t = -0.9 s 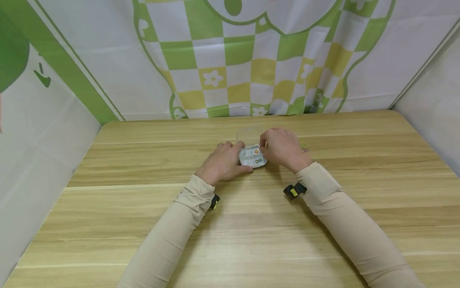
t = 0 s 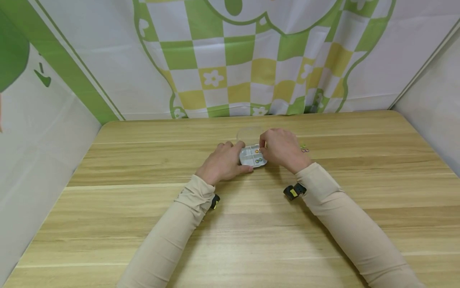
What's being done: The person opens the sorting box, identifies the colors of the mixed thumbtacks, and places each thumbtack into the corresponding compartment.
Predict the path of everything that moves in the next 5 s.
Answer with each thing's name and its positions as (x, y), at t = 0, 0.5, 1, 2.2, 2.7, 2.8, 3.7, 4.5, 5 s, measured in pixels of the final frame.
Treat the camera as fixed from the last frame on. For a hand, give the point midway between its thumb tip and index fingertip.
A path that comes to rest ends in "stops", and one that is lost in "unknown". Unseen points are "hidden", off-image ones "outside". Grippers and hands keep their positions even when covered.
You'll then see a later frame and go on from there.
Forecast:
right hand: (255, 149) (261, 147) (271, 144) (284, 142) (292, 143) (293, 144) (299, 149) stops

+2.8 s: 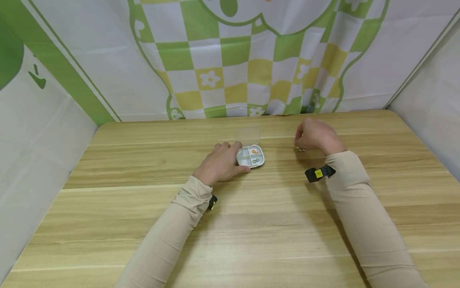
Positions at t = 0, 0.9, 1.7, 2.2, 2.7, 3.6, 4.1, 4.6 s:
brown thumbtack: (300, 150) hidden hidden hidden (301, 151) (298, 150) (287, 146) (278, 146)
right hand: (290, 144) (296, 149) (298, 150) (296, 151) (298, 150) (293, 148) (280, 146) (272, 147)

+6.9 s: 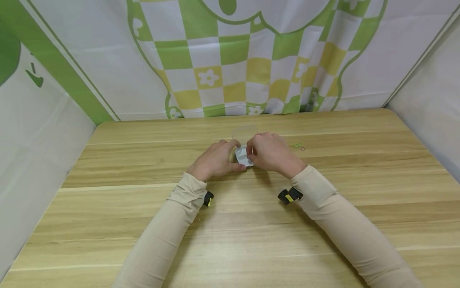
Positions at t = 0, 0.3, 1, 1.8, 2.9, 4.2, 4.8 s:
right hand: (244, 156) (245, 156) (247, 155) (255, 148) (291, 142) (296, 147) (295, 149)

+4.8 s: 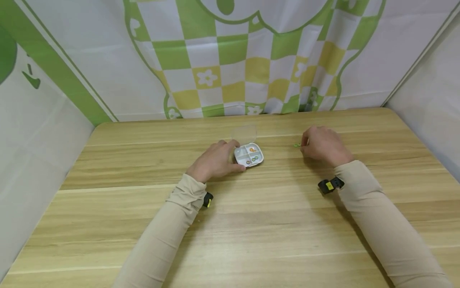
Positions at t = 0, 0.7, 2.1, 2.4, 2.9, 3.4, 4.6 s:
brown thumbtack: (302, 148) (302, 149) (300, 145) (297, 143) (279, 143) (262, 144) (248, 155)
right hand: (294, 149) (296, 148) (296, 145) (290, 142) (273, 143) (258, 146) (245, 156)

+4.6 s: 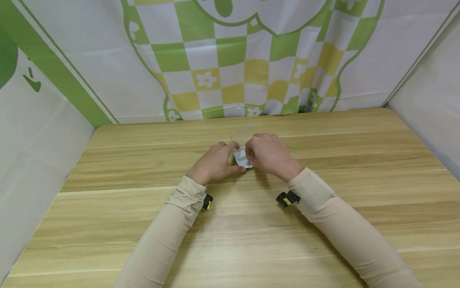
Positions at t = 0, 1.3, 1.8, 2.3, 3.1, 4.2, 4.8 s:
right hand: (245, 157) (241, 156) (241, 156) (243, 155) (256, 149) (280, 137) (287, 135)

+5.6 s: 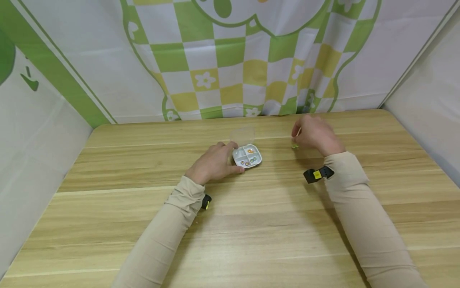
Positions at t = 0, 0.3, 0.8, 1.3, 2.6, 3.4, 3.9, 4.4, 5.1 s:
lime green thumbtack: (295, 147) (295, 147) (293, 147) (292, 147) (290, 146) (289, 141) (281, 142) (262, 145) (245, 149)
right hand: (285, 139) (285, 142) (286, 146) (287, 147) (286, 144) (284, 139) (276, 140) (258, 146) (242, 149)

